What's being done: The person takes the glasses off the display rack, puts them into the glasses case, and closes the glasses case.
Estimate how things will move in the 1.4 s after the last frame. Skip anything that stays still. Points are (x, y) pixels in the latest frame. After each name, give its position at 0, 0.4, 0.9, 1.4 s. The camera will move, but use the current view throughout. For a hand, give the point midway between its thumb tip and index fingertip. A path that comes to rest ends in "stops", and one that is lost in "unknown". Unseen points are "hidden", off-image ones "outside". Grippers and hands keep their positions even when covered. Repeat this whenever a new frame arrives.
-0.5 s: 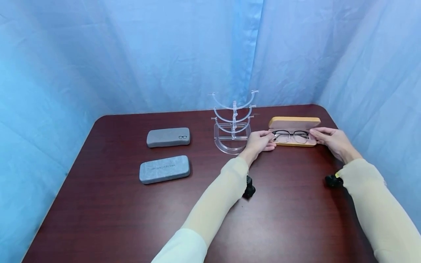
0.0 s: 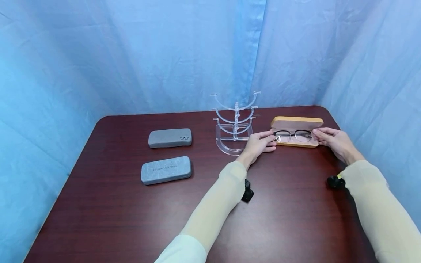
left hand: (277, 133) (277, 133) (277, 131) (274, 121)
right hand: (315, 131) (314, 128) (319, 123) (319, 123)

